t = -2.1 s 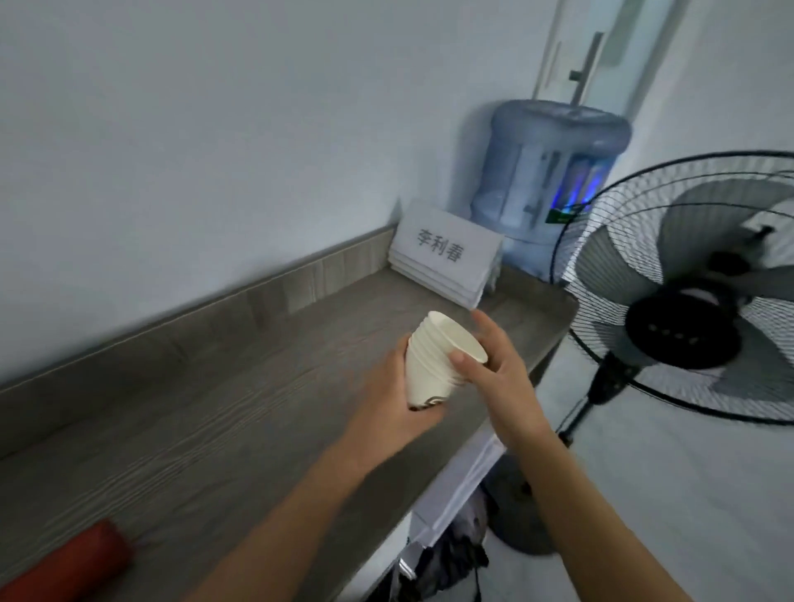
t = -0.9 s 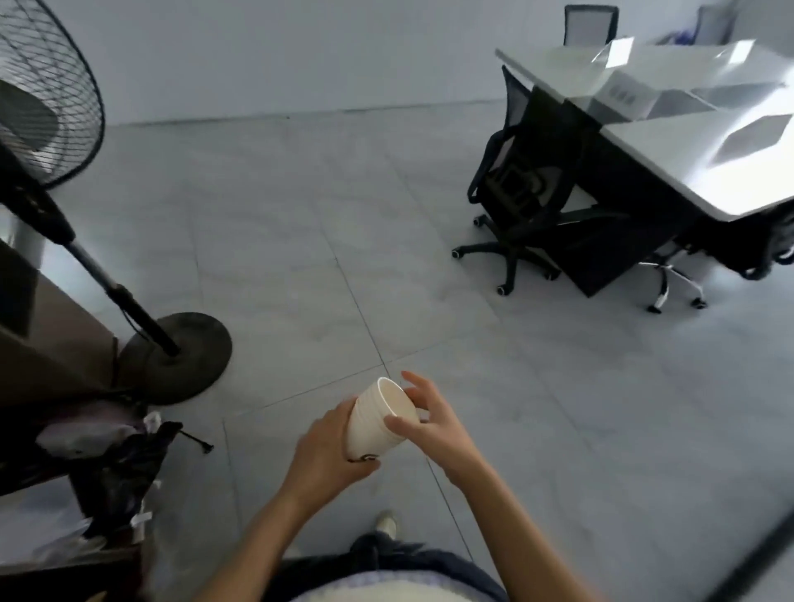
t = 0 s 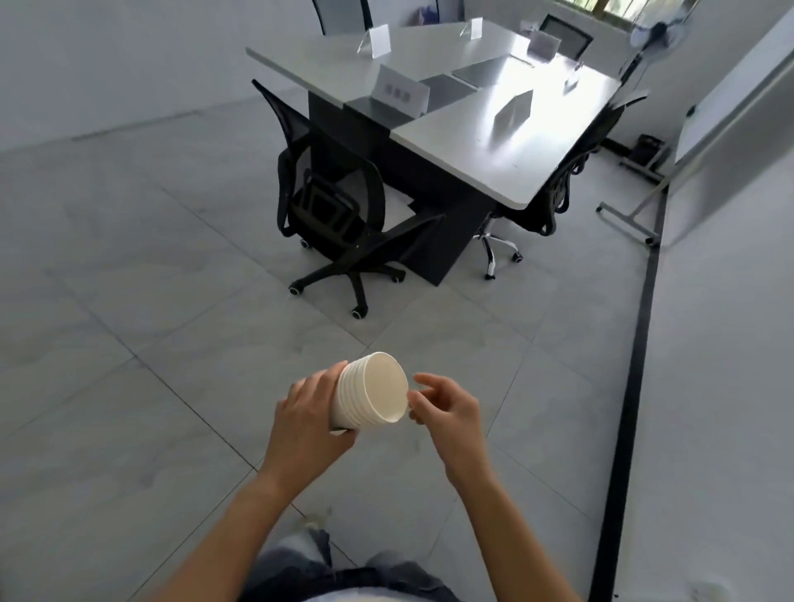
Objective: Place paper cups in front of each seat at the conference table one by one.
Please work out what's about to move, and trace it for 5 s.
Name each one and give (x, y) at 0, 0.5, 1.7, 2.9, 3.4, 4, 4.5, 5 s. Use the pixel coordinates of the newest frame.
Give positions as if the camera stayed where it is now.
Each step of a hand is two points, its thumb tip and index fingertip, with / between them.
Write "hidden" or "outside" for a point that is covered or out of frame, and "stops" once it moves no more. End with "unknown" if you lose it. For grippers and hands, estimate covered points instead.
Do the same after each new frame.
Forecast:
stack of white paper cups: (368, 391) (394, 325) (477, 143) (469, 105) (420, 103) (400, 95) (410, 107) (454, 125)
white paper cup: hidden hidden hidden (477, 98) (456, 94) (437, 111) stops
left hand: (356, 432)/(346, 364) (378, 359)/(379, 300) (485, 158)/(480, 117) (473, 120)/(459, 97) (436, 111)/(407, 91) (417, 98)/(384, 88) (420, 117)/(400, 92) (458, 135)/(452, 122)
right hand: (407, 392)/(408, 375) (417, 323)/(419, 322) (489, 153)/(487, 149) (477, 98)/(474, 94) (454, 98)/(456, 83) (433, 112)/(437, 101) (436, 100)/(442, 95) (453, 119)/(456, 117)

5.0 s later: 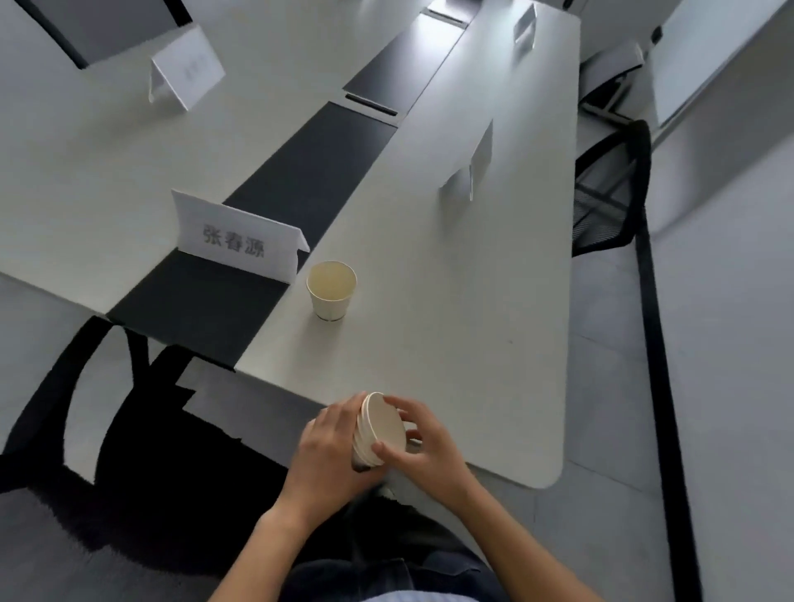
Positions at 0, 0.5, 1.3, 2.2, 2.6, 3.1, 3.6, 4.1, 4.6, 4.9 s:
stack of white paper cups: (376, 431) (564, 555) outside outside outside (714, 123) (663, 107) (645, 122) (622, 152) (622, 165)
white paper cup: hidden hidden hidden hidden hidden (713, 111) (655, 99) (635, 90) (546, 123) (518, 141)
left hand: (395, 461)/(370, 393) outside/(559, 512) outside outside outside (731, 132)/(701, 102) (677, 109)/(646, 95) (647, 123)/(636, 115) (622, 156)/(621, 147) (617, 166)/(622, 159)
right hand: (371, 446)/(378, 400) (574, 582)/(589, 526) outside outside outside (769, 106)/(767, 66) (705, 80)/(688, 56) (683, 59)/(659, 49) (578, 110)/(559, 89) (548, 133)/(528, 111)

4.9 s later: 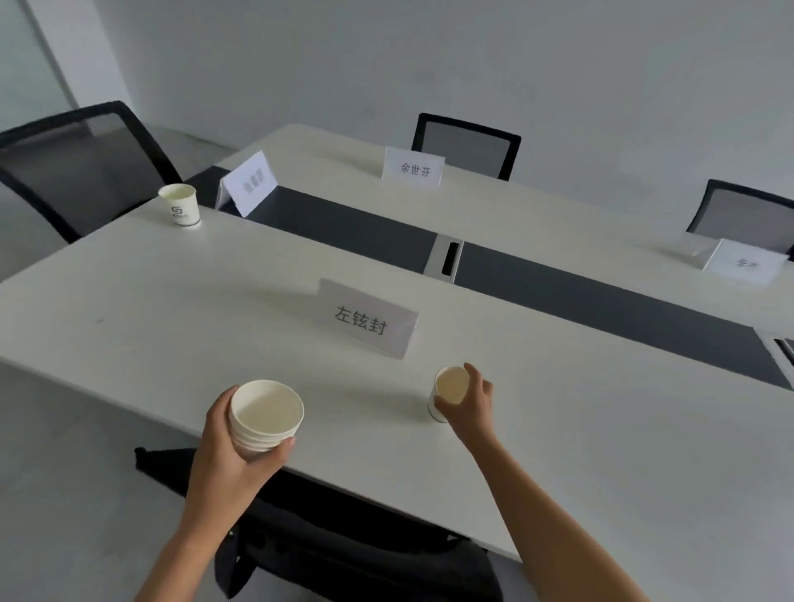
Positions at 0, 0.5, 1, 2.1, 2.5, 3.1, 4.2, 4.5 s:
stack of white paper cups: (264, 418) (250, 420) (342, 394) outside hidden hidden hidden hidden
white paper cup: (448, 392) (434, 376) (438, 384) stops
left hand: (292, 442)/(251, 385) (289, 447)/(240, 391) (362, 429)/(338, 355) outside unknown
right hand: (431, 398)/(463, 363) (415, 382)/(449, 351) (352, 405)/(380, 356) outside unknown

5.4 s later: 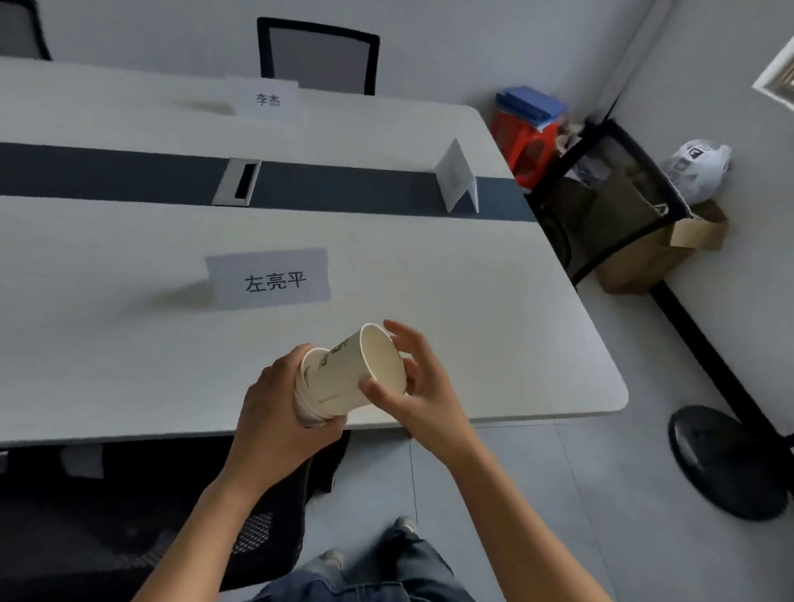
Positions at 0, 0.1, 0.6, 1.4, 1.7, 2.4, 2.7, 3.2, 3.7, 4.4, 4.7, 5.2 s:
stack of white paper cups: (311, 391) (329, 383) (323, 375) (255, 373) (275, 365) (417, 370) (508, 391) (781, 460) outside outside outside (767, 196)
white paper cup: (360, 366) (380, 355) (405, 321) (360, 300) stops
white paper cup: hidden hidden hidden hidden hidden hidden hidden hidden outside outside outside (793, 177)
left hand: (348, 413)/(330, 363) (363, 405)/(343, 364) (363, 388)/(308, 348) (292, 378)/(223, 352) (309, 374)/(248, 341) (436, 394)/(412, 338) (515, 420)/(507, 360) (784, 497)/(767, 426) outside outside outside (791, 197)/(755, 186)
right hand: (359, 385)/(376, 324) (386, 370)/(395, 311) (407, 319)/(415, 285) (355, 309)/(362, 276) (340, 306)/(352, 269) (414, 370)/(416, 343) (503, 399)/(511, 364) outside outside outside outside (793, 181)/(791, 163)

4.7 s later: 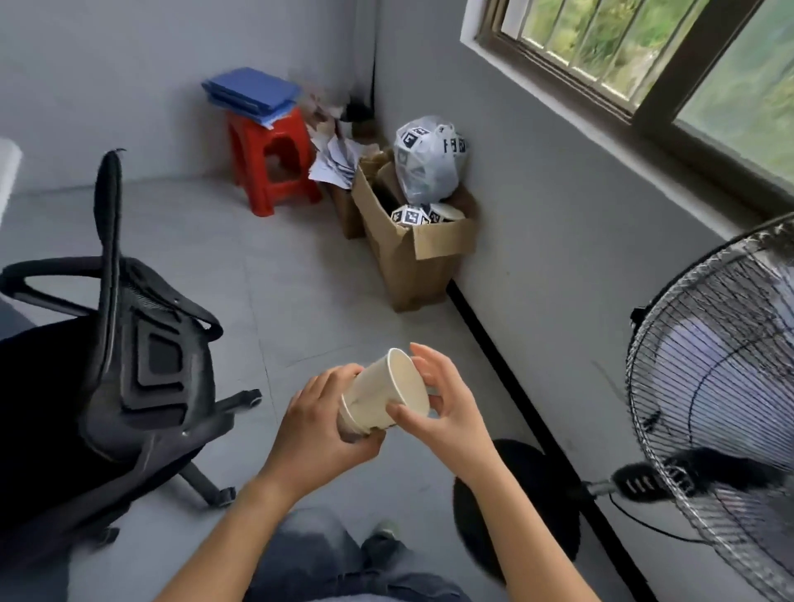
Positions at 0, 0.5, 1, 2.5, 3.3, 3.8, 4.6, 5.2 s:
stack of white paper cups: (352, 421) (311, 279) (218, 153) outside outside outside outside outside
white paper cup: (387, 391) (330, 244) (227, 120) outside outside outside outside outside
left hand: (384, 433)/(371, 371) (336, 279)/(312, 253) (242, 152)/(215, 131) outside outside outside outside outside
right hand: (379, 409)/(403, 347) (328, 251)/(331, 212) (227, 119)/(222, 102) outside outside outside outside outside

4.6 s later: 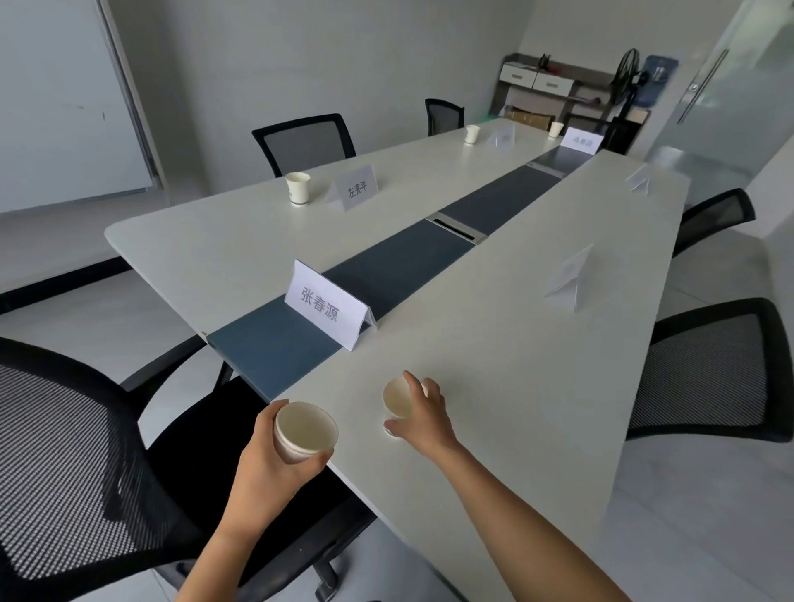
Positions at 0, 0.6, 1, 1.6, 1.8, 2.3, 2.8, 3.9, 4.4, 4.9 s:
stack of white paper cups: (305, 433) (402, 448) (534, 525) outside outside outside outside outside (753, 259) (714, 282)
white paper cup: hidden hidden hidden hidden outside outside outside (766, 252) (670, 264) (636, 265)
left hand: (331, 453)/(296, 402) (428, 487)/(409, 415) (560, 584)/(549, 477) outside outside outside outside outside (753, 257)/(735, 243) (709, 273)/(695, 264)
right hand: (385, 418)/(405, 369) (426, 451)/(446, 404) (525, 529)/(552, 482) outside outside outside outside (762, 259)/(765, 237) (674, 270)/(662, 247) (640, 269)/(626, 251)

